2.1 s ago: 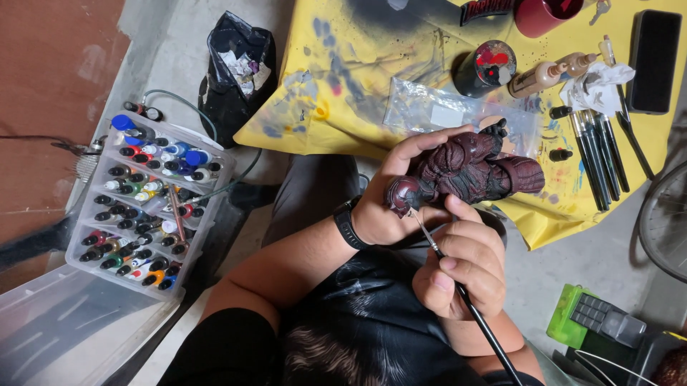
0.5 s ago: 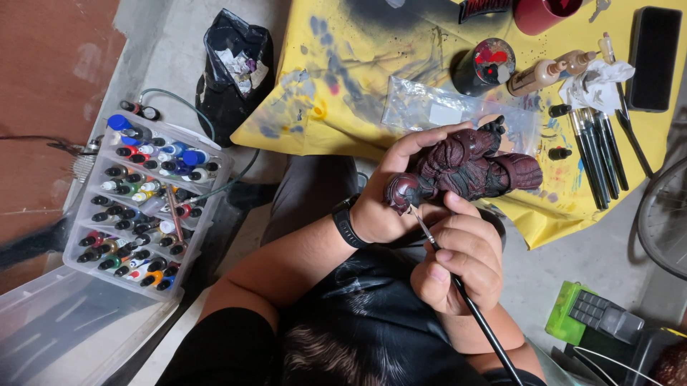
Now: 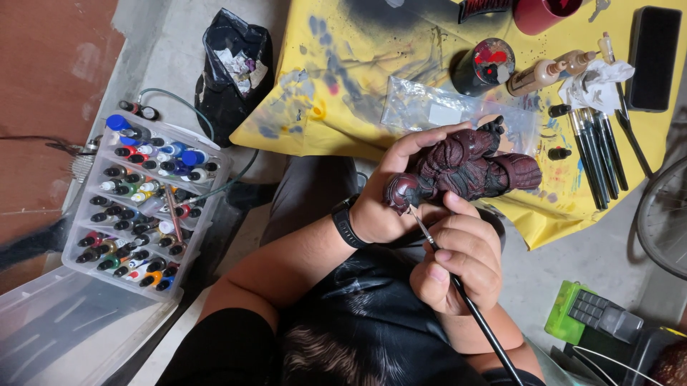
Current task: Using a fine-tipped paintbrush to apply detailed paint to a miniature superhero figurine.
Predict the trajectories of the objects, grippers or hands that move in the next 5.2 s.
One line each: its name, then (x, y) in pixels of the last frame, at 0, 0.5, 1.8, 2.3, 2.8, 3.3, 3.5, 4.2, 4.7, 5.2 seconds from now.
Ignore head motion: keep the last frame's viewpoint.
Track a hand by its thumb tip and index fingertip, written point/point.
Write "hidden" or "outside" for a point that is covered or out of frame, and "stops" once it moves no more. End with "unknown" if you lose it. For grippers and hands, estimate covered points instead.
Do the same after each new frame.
dark red superhero figurine: (459, 166) (459, 166) (459, 165) (460, 165) (462, 166) (461, 169) (459, 170) (406, 168) (410, 180) (420, 184)
black fine-tipped paintbrush: (466, 297) (466, 297) (464, 297) (467, 297) (479, 291) (492, 289) (494, 288) (587, 209) (550, 185) (529, 251)
left hand: (452, 214)/(444, 138) (451, 213)/(444, 138) (453, 208)/(445, 137) (456, 207)/(447, 138) (457, 206)/(449, 138) (454, 205)/(450, 143) (456, 206)/(451, 143) (397, 192)/(396, 121) (413, 192)/(413, 137) (432, 201)/(431, 144)
right hand: (440, 270)/(444, 258) (437, 270)/(444, 258) (436, 270)/(441, 259) (438, 271)/(442, 259) (456, 266)/(458, 256) (467, 270)/(467, 262) (469, 269)/(469, 261) (558, 168)/(558, 174) (535, 159)/(533, 161) (496, 229)/(499, 220)

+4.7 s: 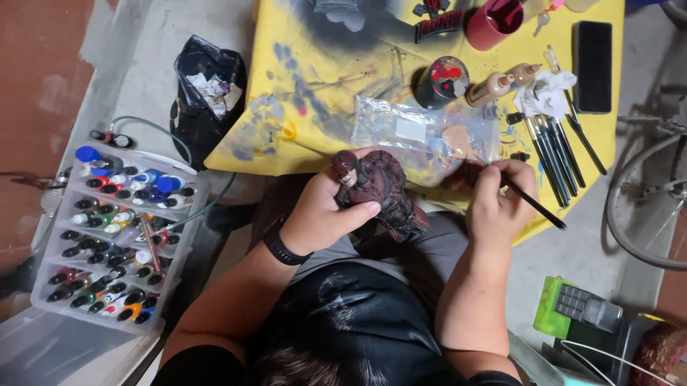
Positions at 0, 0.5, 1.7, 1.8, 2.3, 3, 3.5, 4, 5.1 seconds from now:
dark red superhero figurine: (379, 193) (388, 197) (399, 193) (400, 193) (405, 197) (414, 211) stops
black fine-tipped paintbrush: (513, 188) (491, 254) (459, 285) (454, 287) (447, 296) (435, 311) stops
left hand: (383, 205)/(379, 152) (401, 213)/(395, 158) (405, 224)/(409, 152) (406, 223)/(409, 151) (402, 232)/(408, 158) (416, 243)/(434, 178) (406, 215)/(425, 178) (408, 248)/(422, 177) (406, 252)/(422, 177)
right hand: (497, 165)/(495, 167) (460, 235)/(462, 226) (423, 259)/(430, 250) (418, 261)/(426, 252) (411, 274)/(419, 262) (407, 294)/(419, 281) (404, 289)/(414, 277) (403, 286)/(413, 275) (400, 280)/(411, 271)

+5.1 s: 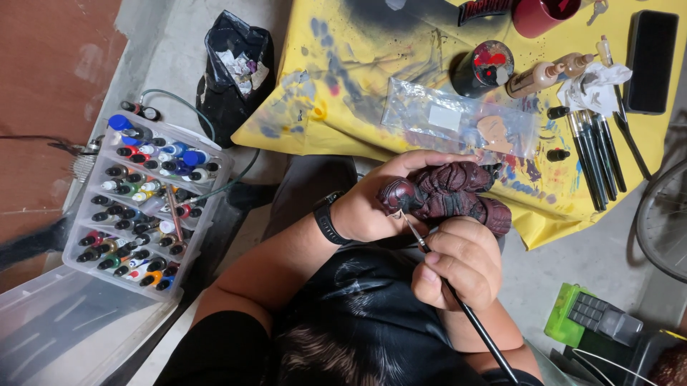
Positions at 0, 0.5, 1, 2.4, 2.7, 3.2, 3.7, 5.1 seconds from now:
left hand: (434, 240)/(458, 164) (435, 240)/(459, 163) (436, 223)/(457, 164) (437, 235)/(462, 163) (438, 198)/(462, 163) (434, 239)/(460, 163) (442, 225)/(460, 163) (437, 231)/(461, 159)

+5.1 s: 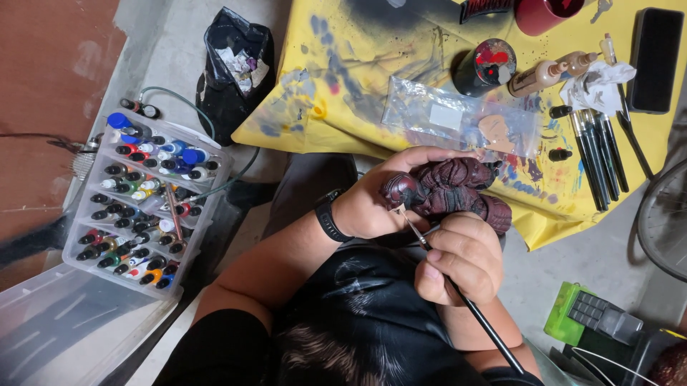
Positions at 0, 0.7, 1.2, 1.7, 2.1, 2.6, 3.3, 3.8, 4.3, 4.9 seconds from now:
dark red superhero figurine: (447, 190) (437, 181) (430, 190) (424, 186) (416, 196) (428, 196) (437, 203) (435, 187) (459, 203) (456, 206)
black fine-tipped paintbrush: (463, 293) (508, 289) (534, 256) (553, 232) (567, 215) (541, 193) (558, 263) (530, 260) (560, 248) (584, 271)
left hand: (438, 232)/(462, 159) (441, 217)/(452, 145) (431, 199)/(428, 151) (433, 202)/(420, 164) (422, 204)/(417, 163) (440, 205)/(436, 165) (452, 212)/(443, 172) (446, 191)/(433, 152) (436, 198)/(457, 147) (441, 213)/(457, 157)
right hand: (428, 268)/(438, 258) (464, 273)/(467, 258) (595, 369)/(587, 376) (641, 349)/(658, 352) (536, 183)/(545, 181) (527, 171)/(526, 169) (525, 237)/(530, 231) (511, 241)/(516, 235) (546, 223)/(551, 217) (562, 247)/(570, 236)

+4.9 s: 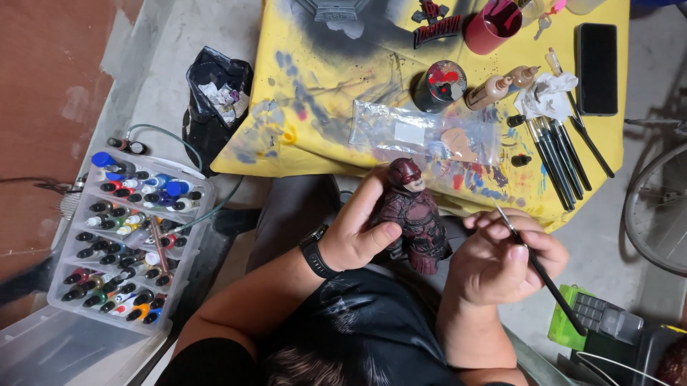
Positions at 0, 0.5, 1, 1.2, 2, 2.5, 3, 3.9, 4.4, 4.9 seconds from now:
black fine-tipped paintbrush: (540, 270) (521, 284) (503, 283) (499, 284) stops
left hand: (398, 225)/(411, 172) (410, 229)/(416, 176) (408, 228)/(408, 176) (409, 229)/(407, 177) stops
right hand: (518, 249)/(525, 238) (478, 250)/(486, 246) (464, 246)/(469, 243) (459, 242)/(464, 241) (455, 237)/(461, 237) stops

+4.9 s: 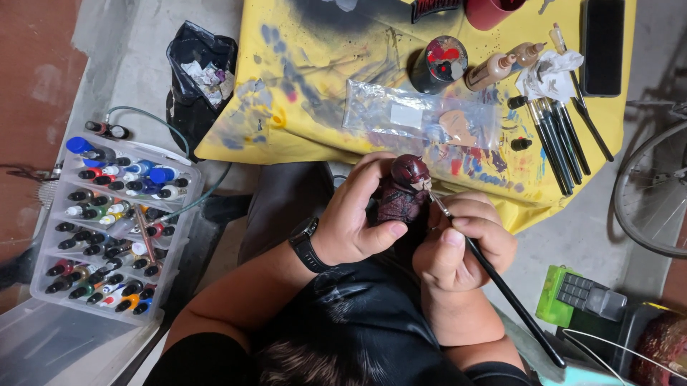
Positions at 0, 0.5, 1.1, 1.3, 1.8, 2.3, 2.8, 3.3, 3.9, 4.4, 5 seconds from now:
dark red superhero figurine: (404, 200) (398, 205) (392, 206) (392, 206) (391, 207) (391, 208) (389, 209) (383, 204) stops
black fine-tipped paintbrush: (496, 277) (510, 281) (493, 281) (491, 281) (490, 282) (489, 285) (506, 283) (471, 282) stops
left hand: (407, 225)/(406, 168) (394, 225)/(411, 177) (385, 221)/(414, 175) (385, 220)/(412, 172) (385, 221)/(410, 172) (384, 224)/(414, 172) (368, 220)/(418, 172) stops
right hand: (452, 231)/(457, 228) (463, 246)/(466, 242) (445, 241)/(449, 240) (442, 240)/(446, 236) (442, 243)/(446, 239) (443, 244)/(446, 241) (460, 246)/(462, 243) (423, 243)/(428, 239) stops

